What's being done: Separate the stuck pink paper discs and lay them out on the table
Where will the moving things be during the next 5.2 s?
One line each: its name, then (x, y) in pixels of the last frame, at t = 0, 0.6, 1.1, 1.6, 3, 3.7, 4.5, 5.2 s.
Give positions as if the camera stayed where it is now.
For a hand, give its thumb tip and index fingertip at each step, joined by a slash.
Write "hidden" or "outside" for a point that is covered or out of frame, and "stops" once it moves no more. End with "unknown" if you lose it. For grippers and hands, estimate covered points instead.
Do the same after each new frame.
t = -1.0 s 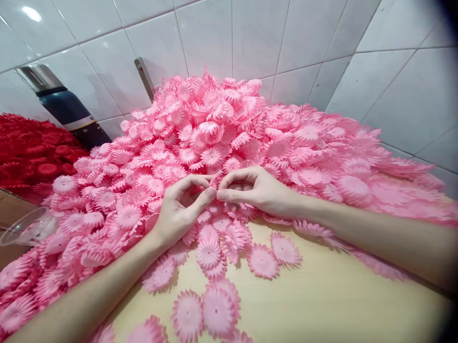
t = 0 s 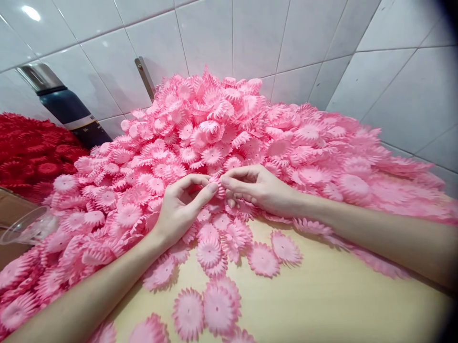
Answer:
left hand: (215, 188)/(214, 189) (213, 185)/(212, 176) (216, 193)/(219, 185) (215, 186)/(212, 177) (213, 193)/(213, 177) (223, 197)/(225, 186) (224, 206)/(222, 175) (228, 208)/(226, 174)
right hand: (221, 182)/(223, 196) (220, 188)/(217, 182) (219, 191)/(227, 188) (222, 185)/(215, 172) (219, 199)/(233, 191) (220, 186)/(223, 193) (222, 195)/(225, 197) (227, 167)/(226, 193)

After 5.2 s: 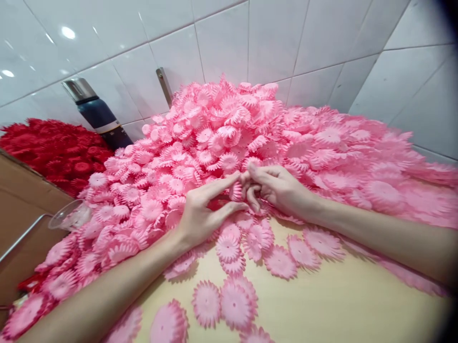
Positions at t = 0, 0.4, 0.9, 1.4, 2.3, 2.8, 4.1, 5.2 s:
small stack of pink paper discs: (237, 191) (169, 134) (134, 173) hidden hidden hidden hidden hidden
left hand: (244, 208)/(242, 176) (171, 152)/(182, 127) (144, 182)/(141, 180) (126, 154)/(131, 150) unknown
right hand: (245, 169)/(242, 194) (245, 163)/(237, 192) (246, 167)/(235, 193) (244, 167)/(236, 193) (245, 166)/(237, 195) (247, 164)/(240, 193) (241, 179)/(242, 196) (238, 181)/(240, 196)

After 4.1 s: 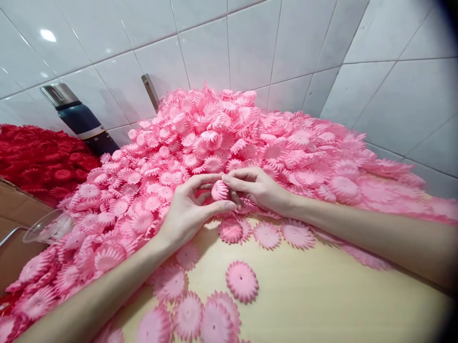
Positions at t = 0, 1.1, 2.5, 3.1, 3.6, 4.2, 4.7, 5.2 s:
bunch of stuck pink paper discs: (220, 191) (219, 189) (219, 193) (219, 190) (215, 188) (212, 182) (218, 185) (218, 185)
left hand: (235, 205)/(226, 177) (218, 193)/(222, 190) (218, 194)/(218, 202) (222, 191)/(220, 195) (214, 185)/(212, 195) (200, 180)/(201, 190) (216, 191)/(216, 196) (218, 190)/(218, 193)
right hand: (223, 180)/(225, 196) (220, 182)/(224, 197) (222, 198)/(225, 202) (217, 199)/(220, 197) (218, 186)/(224, 192) (224, 180)/(227, 183) (218, 200)/(226, 197) (217, 204)/(221, 195)

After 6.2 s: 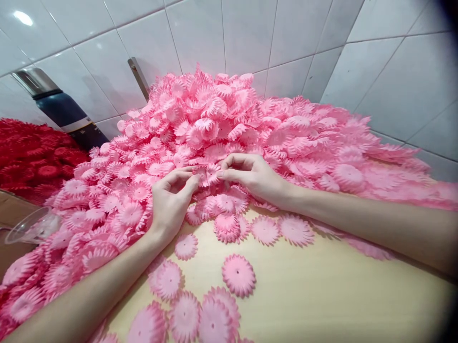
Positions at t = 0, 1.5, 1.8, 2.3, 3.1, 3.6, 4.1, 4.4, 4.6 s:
bunch of stuck pink paper discs: (208, 176) (212, 185) (219, 179) (214, 185) (210, 183) (210, 186) (207, 186) (207, 184) (211, 181)
stack of serrated pink paper discs: hidden (185, 208) (194, 207) (205, 275) stops
left hand: (199, 177)/(199, 178) (181, 162)/(180, 176) (201, 186)/(211, 197) (212, 186)/(207, 177) (209, 187)/(210, 187) (210, 186)/(211, 191) (205, 179)/(207, 186) (205, 179)/(206, 184) (209, 184)/(211, 186)
right hand: (216, 177)/(223, 178) (211, 188)/(234, 189) (215, 167)/(228, 177) (213, 180)/(212, 188) (211, 189)/(210, 190) (211, 194)/(211, 195) (212, 205)/(208, 192) (212, 190)/(210, 187) (212, 184)/(210, 185)

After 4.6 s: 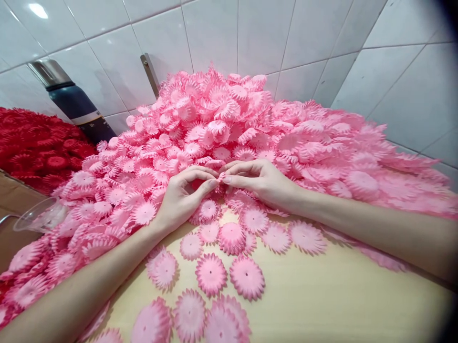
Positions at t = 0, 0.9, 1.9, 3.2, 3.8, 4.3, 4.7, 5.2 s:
left hand: (219, 183)/(221, 185) (222, 186)/(222, 190) (200, 172)/(202, 178) (222, 184)/(222, 190) (224, 187)/(224, 190) (223, 187)/(222, 190) (226, 190)/(222, 193) (220, 185)/(219, 191)
right hand: (223, 183)/(219, 184) (222, 188)/(219, 189) (229, 171)/(231, 179) (224, 186)/(223, 189) (223, 186)/(225, 191) (225, 187)/(225, 191) (225, 187)/(224, 191) (229, 179)/(230, 188)

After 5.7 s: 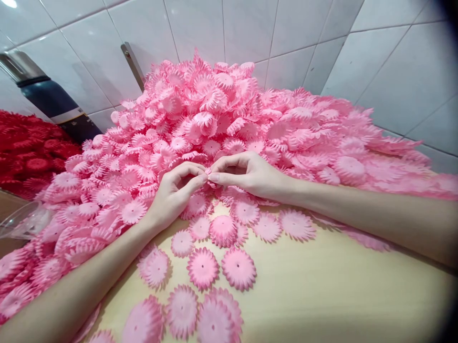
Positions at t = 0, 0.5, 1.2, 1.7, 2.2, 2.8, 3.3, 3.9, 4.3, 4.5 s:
left hand: (208, 177)/(208, 182) (209, 177)/(210, 183) (211, 180)/(211, 189) (211, 181)/(211, 192) (213, 183)/(212, 193) (208, 178)/(211, 189) (206, 177)/(209, 186) (204, 173)/(207, 183) (208, 174)/(209, 180) (212, 178)/(210, 181)
right hand: (210, 182)/(208, 181) (209, 182)/(210, 179) (210, 180)/(210, 183) (213, 185)/(210, 188) (216, 187)/(211, 190) (213, 186)/(210, 190) (214, 183)/(215, 187) (207, 181)/(210, 181) stops

